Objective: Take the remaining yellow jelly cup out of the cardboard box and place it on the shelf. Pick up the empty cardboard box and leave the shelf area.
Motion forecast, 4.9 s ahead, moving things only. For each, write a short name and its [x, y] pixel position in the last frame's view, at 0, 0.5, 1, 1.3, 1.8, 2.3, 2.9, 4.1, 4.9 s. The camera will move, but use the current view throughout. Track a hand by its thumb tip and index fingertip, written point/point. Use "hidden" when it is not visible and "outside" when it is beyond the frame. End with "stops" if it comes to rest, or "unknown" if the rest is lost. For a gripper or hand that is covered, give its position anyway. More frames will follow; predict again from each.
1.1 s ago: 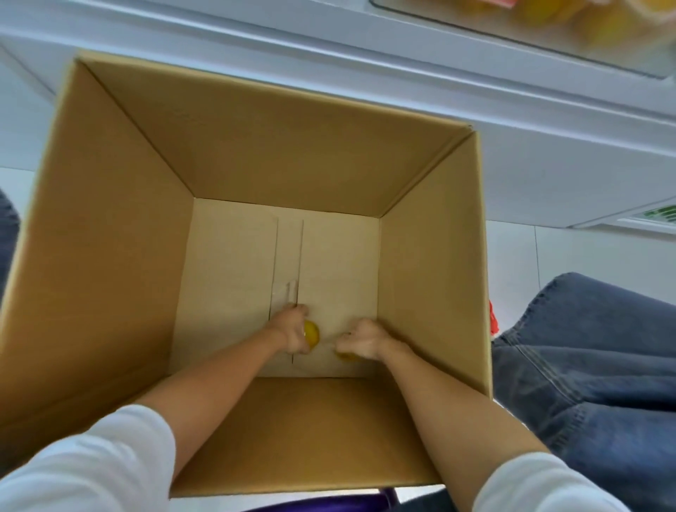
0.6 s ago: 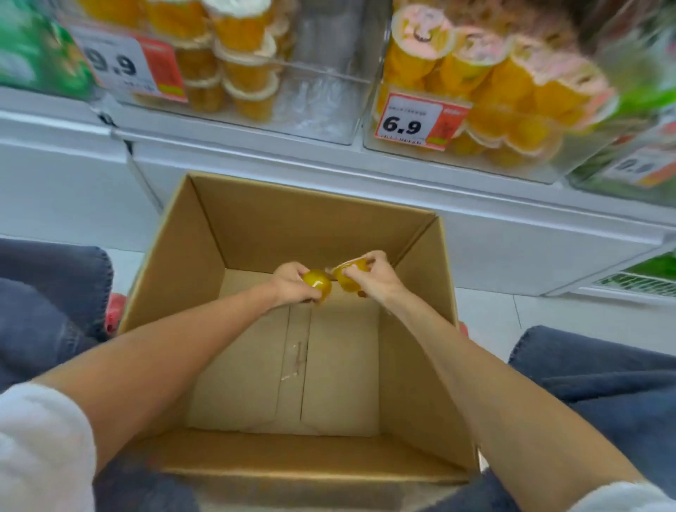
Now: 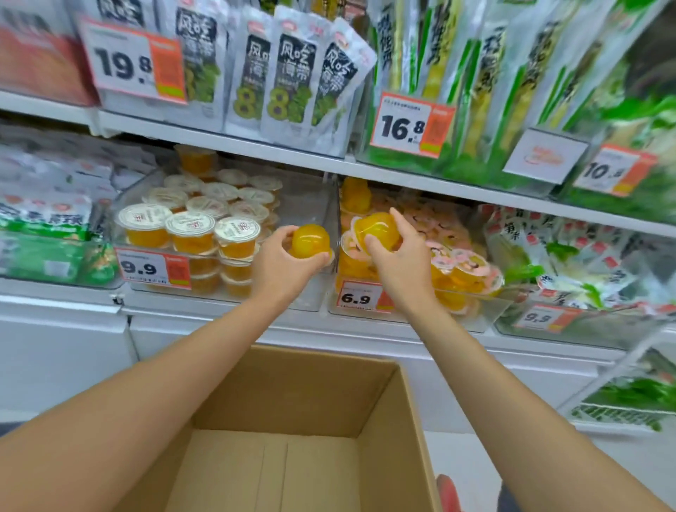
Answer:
yellow jelly cup: [309, 242] [309, 232] [322, 224] [361, 225] [362, 230] [364, 229] [365, 229] [363, 236] [363, 236]
yellow jelly cup: [376, 231] [361, 211] [364, 206] stops
open cardboard box: [283, 449] [283, 449] [283, 449] [283, 449] [283, 449] [283, 449] [283, 449] [283, 449] [272, 507]
left hand: [331, 256]/[305, 235] [329, 244]/[305, 220] [343, 233]/[318, 207] [382, 235]/[352, 205] [369, 244]/[349, 210] [373, 243]/[357, 213] [366, 243]/[346, 217] [214, 451]/[216, 462] outside
right hand: [368, 236]/[390, 208] [355, 217]/[370, 200] [376, 227]/[384, 206] [394, 241]/[398, 223] [367, 249]/[379, 221] [359, 250]/[379, 217] [368, 257]/[391, 218] [329, 472]/[320, 479] outside

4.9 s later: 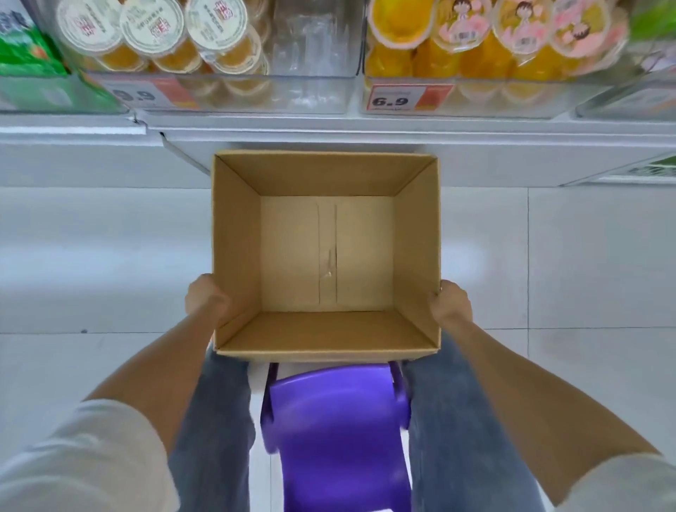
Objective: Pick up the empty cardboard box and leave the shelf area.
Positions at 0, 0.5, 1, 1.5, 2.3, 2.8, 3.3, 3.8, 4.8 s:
open cardboard box: [327, 254] [517, 295] outside outside outside outside outside outside outside
left hand: [215, 298]/[213, 292] [304, 296]/[310, 294] [674, 299]/[658, 292] outside outside outside outside outside outside
right hand: [436, 297]/[433, 299] [593, 362]/[571, 338] outside outside outside outside outside outside outside

